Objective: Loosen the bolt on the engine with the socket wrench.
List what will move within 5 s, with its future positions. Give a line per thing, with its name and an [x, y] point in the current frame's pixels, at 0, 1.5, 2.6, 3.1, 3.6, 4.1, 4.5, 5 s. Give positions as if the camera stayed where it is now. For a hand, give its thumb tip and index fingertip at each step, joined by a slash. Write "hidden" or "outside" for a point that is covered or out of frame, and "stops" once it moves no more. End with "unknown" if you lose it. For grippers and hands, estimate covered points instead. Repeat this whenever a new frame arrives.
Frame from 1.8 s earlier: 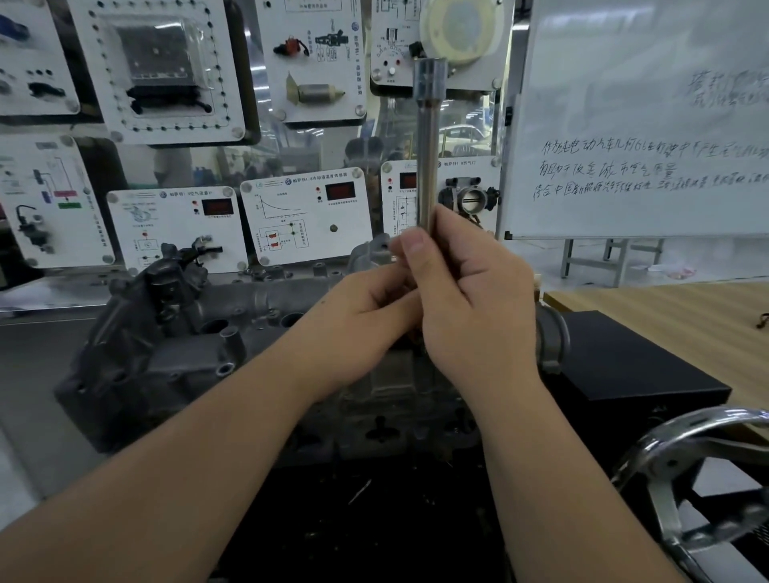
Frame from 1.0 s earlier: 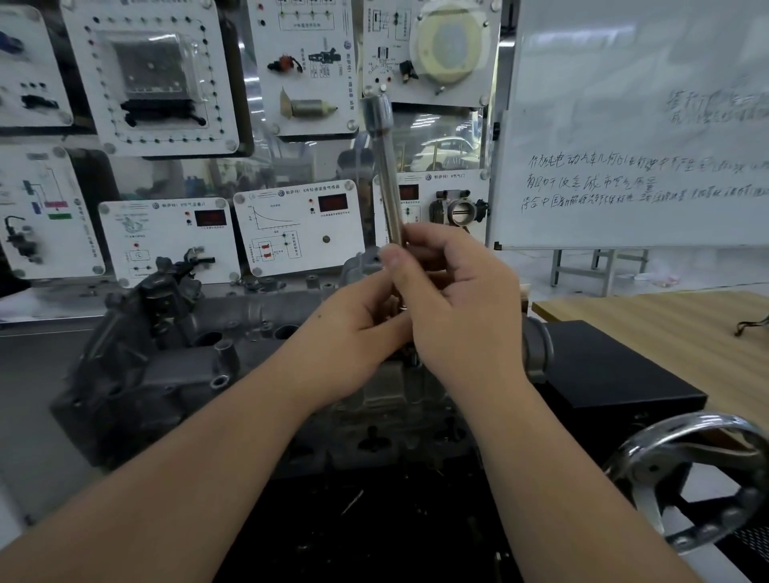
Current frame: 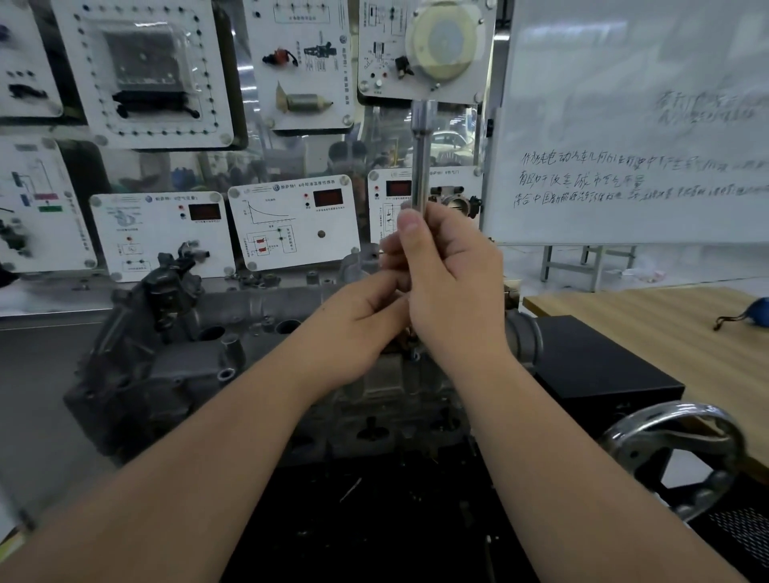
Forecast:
chrome socket wrench extension bar: [418, 216] [430, 226] [405, 236] [417, 223] [421, 220] [423, 220] [405, 226] [416, 230]
left hand: [420, 292]/[433, 290] [419, 299]/[438, 314] [430, 303]/[424, 317] [423, 291]/[442, 296] [425, 299]/[438, 303] [421, 304]/[429, 303] [428, 296]/[427, 295] [427, 295]/[438, 302]
right hand: [406, 211]/[391, 227] [463, 90]/[444, 200] [385, 98]/[376, 144] [407, 167]/[399, 179] [409, 194]/[410, 196] [404, 219]/[393, 230] [405, 179]/[384, 194] [401, 104]/[414, 142]

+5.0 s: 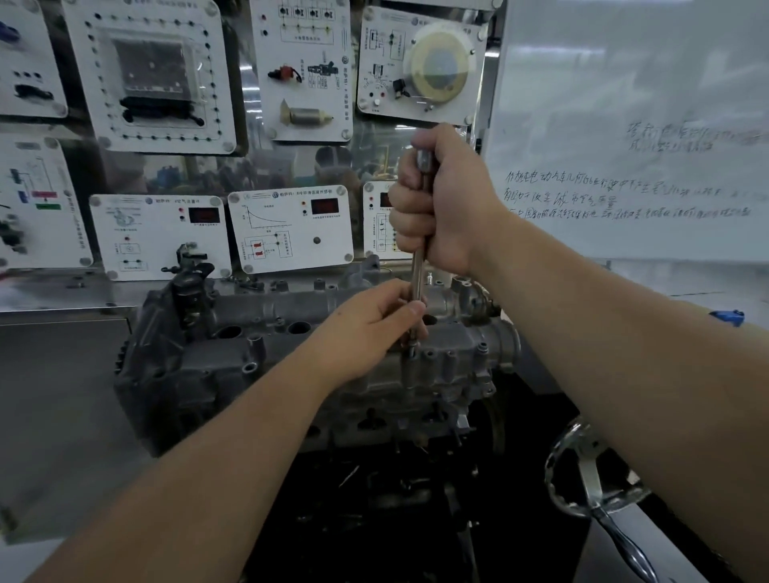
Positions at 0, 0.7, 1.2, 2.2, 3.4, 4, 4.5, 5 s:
left hand: [426, 303]/[435, 309] [430, 307]/[422, 316] [430, 306]/[422, 313] [426, 308]/[431, 309] [436, 310]/[412, 315] [438, 312]/[422, 315] [430, 311]/[416, 314] [430, 310]/[425, 315]
right hand: [410, 147]/[421, 181] [405, 152]/[401, 178] [398, 158]/[400, 179] [392, 155]/[408, 177] [404, 155]/[397, 178] [412, 160]/[402, 174] [398, 148]/[396, 180] [391, 150]/[406, 180]

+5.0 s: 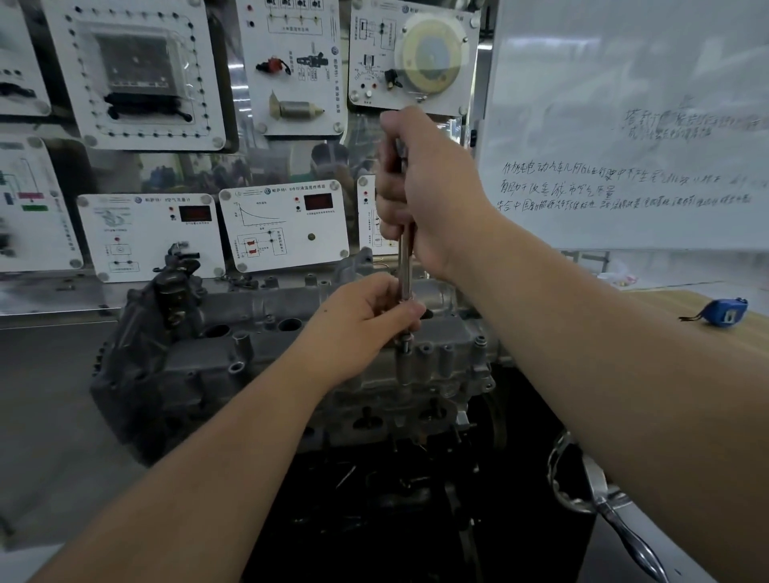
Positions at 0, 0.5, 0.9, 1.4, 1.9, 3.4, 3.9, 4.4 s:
chrome socket wrench extension bar: [405, 242] [412, 241] [413, 239] [400, 285] [404, 240] [409, 242] [403, 241] [412, 242]
right hand: [379, 132]/[394, 163] [395, 121]/[414, 166] [412, 131]/[403, 156] [391, 148]/[389, 163] [390, 143]/[385, 163] [390, 126]/[409, 166] [376, 128]/[400, 162] [407, 135]/[418, 166]

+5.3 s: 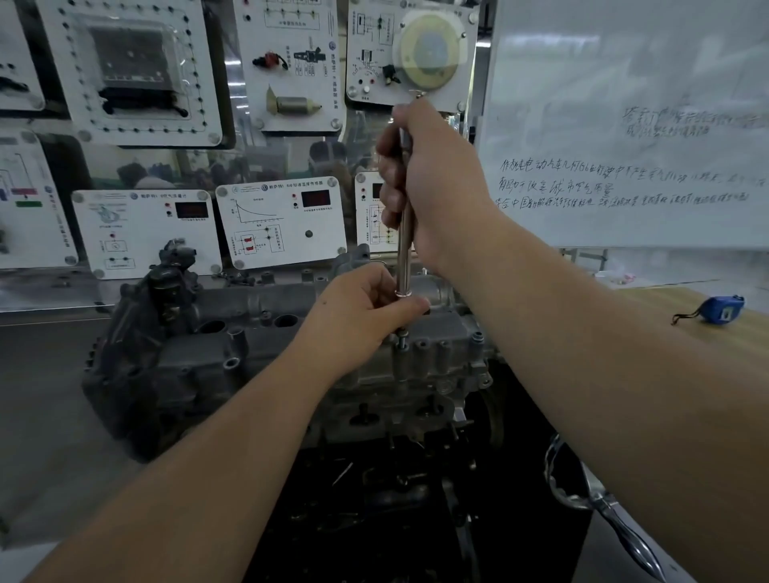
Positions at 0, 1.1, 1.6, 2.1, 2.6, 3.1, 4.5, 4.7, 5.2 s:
left hand: [432, 300]/[407, 305] [433, 306]/[411, 304] [425, 297]/[414, 300] [423, 305]/[418, 303] [419, 298]/[419, 299] [413, 299]/[424, 298] [431, 307]/[405, 306] [415, 297]/[425, 292] [422, 301]/[424, 295]
right hand: [392, 130]/[389, 158] [407, 127]/[396, 155] [395, 132]/[394, 155] [378, 130]/[384, 157] [392, 118]/[408, 163] [390, 112]/[414, 156] [378, 133]/[375, 150] [378, 123]/[401, 151] [396, 128]/[410, 152]

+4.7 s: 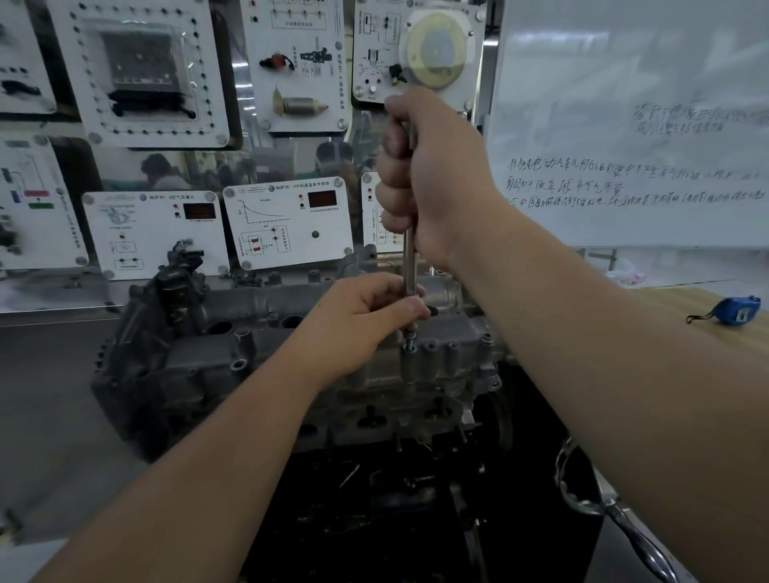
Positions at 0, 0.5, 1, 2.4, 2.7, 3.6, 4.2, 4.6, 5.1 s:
right hand: [387, 123]/[411, 151] [405, 127]/[420, 152] [408, 135]/[405, 148] [376, 125]/[389, 159] [410, 131]/[411, 154] [403, 116]/[404, 154] [413, 119]/[407, 154] [393, 111]/[403, 159] [398, 109]/[414, 156]

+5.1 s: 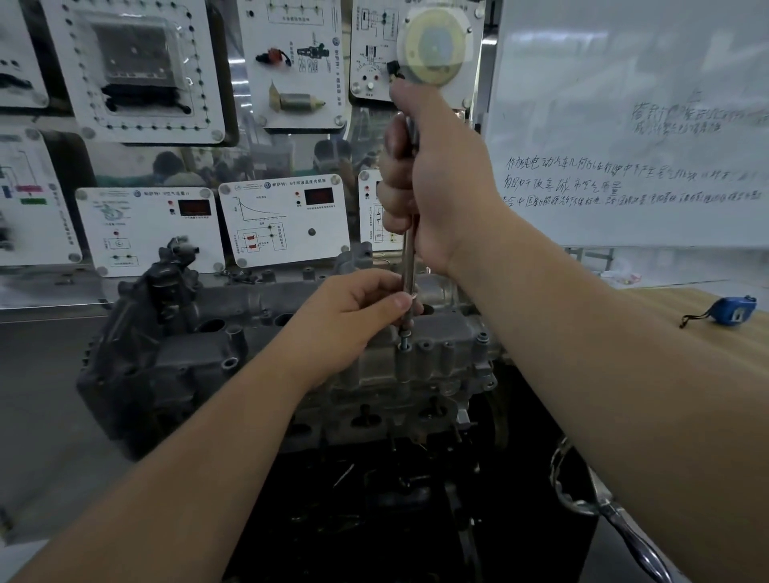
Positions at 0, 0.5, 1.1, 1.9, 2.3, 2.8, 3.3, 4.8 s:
left hand: [411, 292]/[424, 296] [409, 299]/[426, 301] [415, 299]/[422, 298] [423, 298]/[421, 296] [429, 299]/[413, 297] [437, 306]/[402, 304] [431, 304]/[419, 299] [432, 304]/[415, 300]
right hand: [392, 102]/[407, 150] [405, 89]/[392, 144] [415, 101]/[412, 141] [401, 111]/[384, 145] [400, 108]/[372, 141] [417, 97]/[382, 141] [410, 109]/[384, 139] [402, 126]/[386, 142]

